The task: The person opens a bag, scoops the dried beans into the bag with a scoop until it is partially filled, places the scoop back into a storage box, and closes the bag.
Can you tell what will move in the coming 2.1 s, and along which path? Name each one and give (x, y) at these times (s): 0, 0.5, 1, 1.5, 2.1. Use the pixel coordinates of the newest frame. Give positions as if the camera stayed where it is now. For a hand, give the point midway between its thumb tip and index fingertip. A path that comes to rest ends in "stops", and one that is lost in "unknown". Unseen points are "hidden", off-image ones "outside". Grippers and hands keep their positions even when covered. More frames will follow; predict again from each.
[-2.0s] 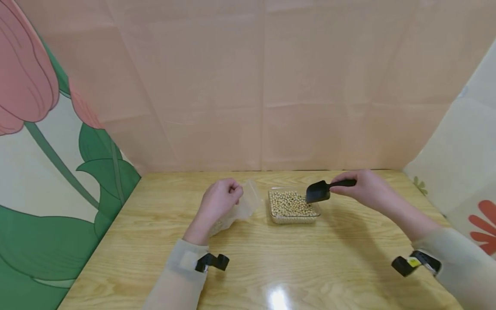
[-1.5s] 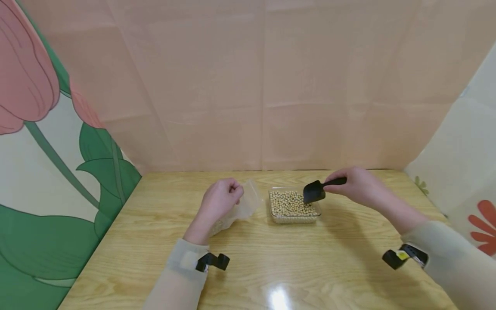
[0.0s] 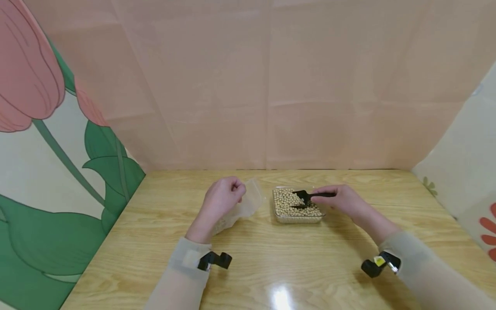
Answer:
right hand: (321, 196) (323, 196) (327, 198) (331, 197) (332, 193)

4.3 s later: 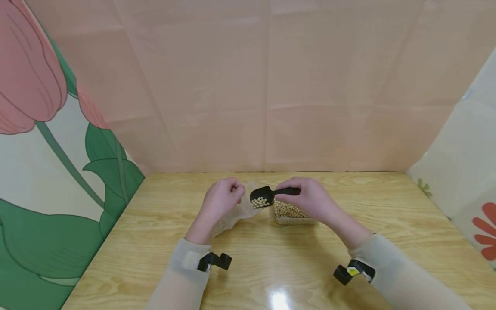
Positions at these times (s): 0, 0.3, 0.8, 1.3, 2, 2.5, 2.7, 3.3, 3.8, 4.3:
black plastic scoop: (268, 195) (266, 196) (274, 189) (296, 187) (319, 193) (326, 195) (327, 196) (319, 201) (313, 203) (308, 205)
right hand: (285, 194) (282, 196) (292, 190) (316, 187) (338, 191) (342, 192) (342, 193) (334, 198) (327, 201) (322, 204)

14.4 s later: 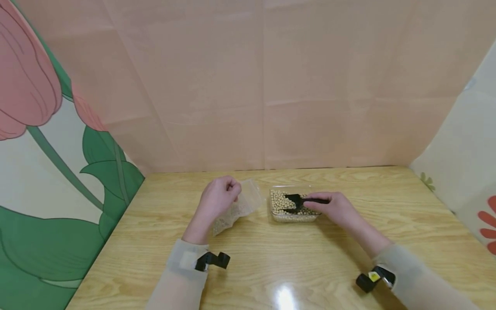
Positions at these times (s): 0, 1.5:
right hand: (312, 201) (321, 196)

